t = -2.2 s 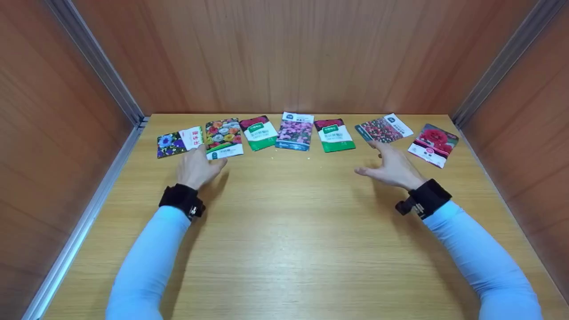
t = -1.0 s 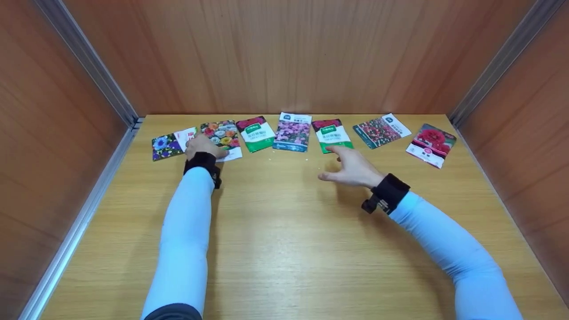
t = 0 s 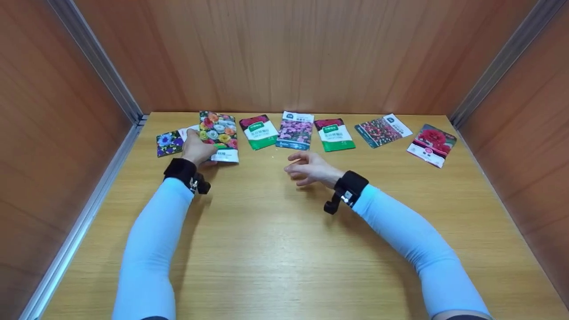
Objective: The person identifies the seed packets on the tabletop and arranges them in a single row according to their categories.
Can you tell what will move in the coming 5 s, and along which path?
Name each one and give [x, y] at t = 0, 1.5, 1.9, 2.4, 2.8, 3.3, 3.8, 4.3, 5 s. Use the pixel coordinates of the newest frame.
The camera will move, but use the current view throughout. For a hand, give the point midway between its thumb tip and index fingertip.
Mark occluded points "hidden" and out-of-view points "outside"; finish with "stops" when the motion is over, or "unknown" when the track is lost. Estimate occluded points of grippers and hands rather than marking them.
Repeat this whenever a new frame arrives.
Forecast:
multicolored flower seed packet: [219, 137] [199, 181] [186, 193] stops
left hand: [201, 143] [175, 183] [159, 196] [156, 205] [158, 208] [176, 187] [195, 175] [220, 165] [249, 157]
right hand: [284, 163] [231, 184] [230, 187] [233, 191] [241, 189] [245, 185] [252, 175] [258, 167] [270, 157]

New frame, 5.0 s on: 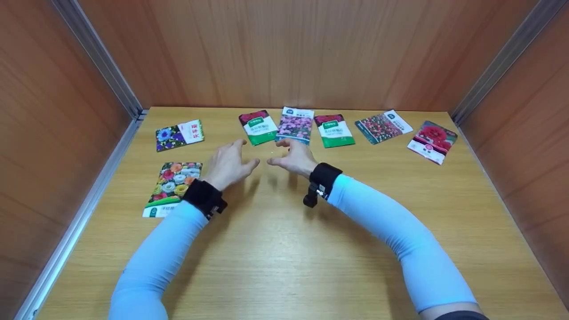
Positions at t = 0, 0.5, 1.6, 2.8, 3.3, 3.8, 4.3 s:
large red flower seed packet: [433, 142] [433, 142] hidden [432, 139] [431, 137] [421, 129] [402, 125]
left hand: [248, 151] [271, 161] [263, 180] [276, 170] [283, 166] [291, 165] [296, 165]
right hand: [268, 152] [310, 132] unknown

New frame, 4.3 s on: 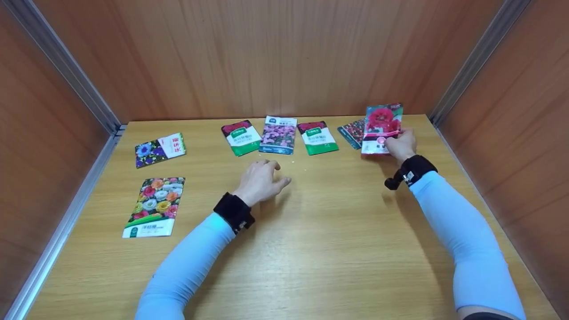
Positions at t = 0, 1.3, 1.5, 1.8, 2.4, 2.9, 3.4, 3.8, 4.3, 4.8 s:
large red flower seed packet: [382, 130] [301, 152] [292, 156] [282, 160] [262, 178] [224, 190] [207, 202] [205, 202] [204, 203] [200, 197]
left hand: [280, 175] [283, 155] [278, 151] [269, 154] [250, 167] [213, 180] [193, 205] [188, 206] [189, 200] [221, 171]
right hand: [390, 137] [310, 157] [300, 161] [293, 161] [281, 175] [287, 175] [287, 178] [288, 179] [289, 178] [291, 171]

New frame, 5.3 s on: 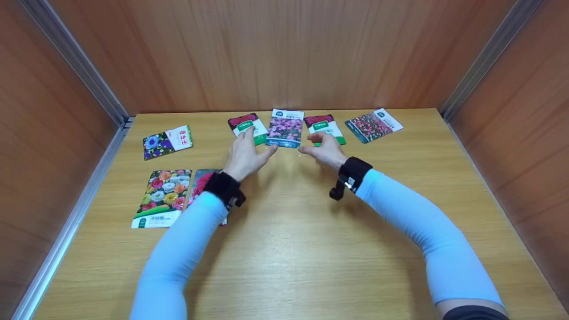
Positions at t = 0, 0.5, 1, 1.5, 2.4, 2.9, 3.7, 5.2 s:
pink-purple flower seed packet: [285, 128] [285, 128] [286, 124] [285, 126] [290, 117] [287, 123] [268, 157] [256, 196]
left hand: [260, 137] [271, 131] [273, 135] [271, 135] [274, 129] [273, 132] [253, 161] [240, 197]
right hand: [301, 143] [304, 131] [296, 131] [297, 133] [297, 132] [294, 138] [279, 163] [270, 202]

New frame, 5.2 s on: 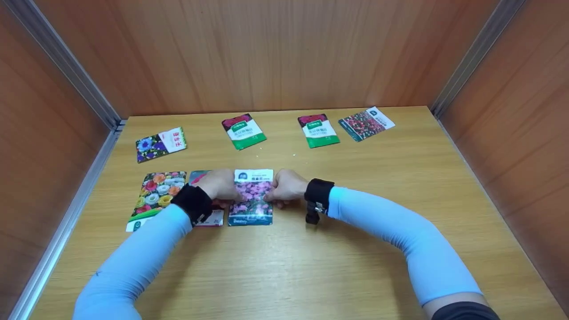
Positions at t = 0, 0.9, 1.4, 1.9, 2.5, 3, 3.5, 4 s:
left hand: [235, 198] [244, 187] [248, 181] [253, 178] [259, 181] [261, 183] [264, 184] [266, 184]
right hand: [266, 202] [284, 169] [336, 137] [369, 128] [378, 124] stops

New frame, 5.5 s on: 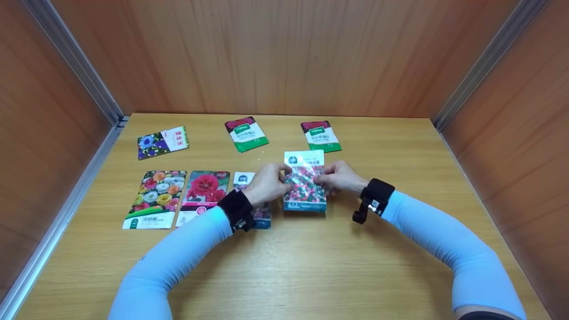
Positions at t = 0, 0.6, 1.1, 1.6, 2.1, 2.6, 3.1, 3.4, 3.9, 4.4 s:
teal seed packet with small red flowers: [305, 180] [301, 200] stops
green, white and crimson seed packet: [320, 137] [320, 137] [320, 137] [320, 137] [320, 137] [318, 136] [317, 139] [319, 136] [318, 136] [342, 158]
left hand: [289, 180] [284, 205] [283, 207] [277, 189] [274, 159] [301, 139] [311, 135] [312, 136] [302, 139] [324, 157]
right hand: [311, 182] [312, 201] [311, 201] [309, 194] [318, 152] [327, 137] [325, 139] [323, 138] [318, 138] [344, 159]

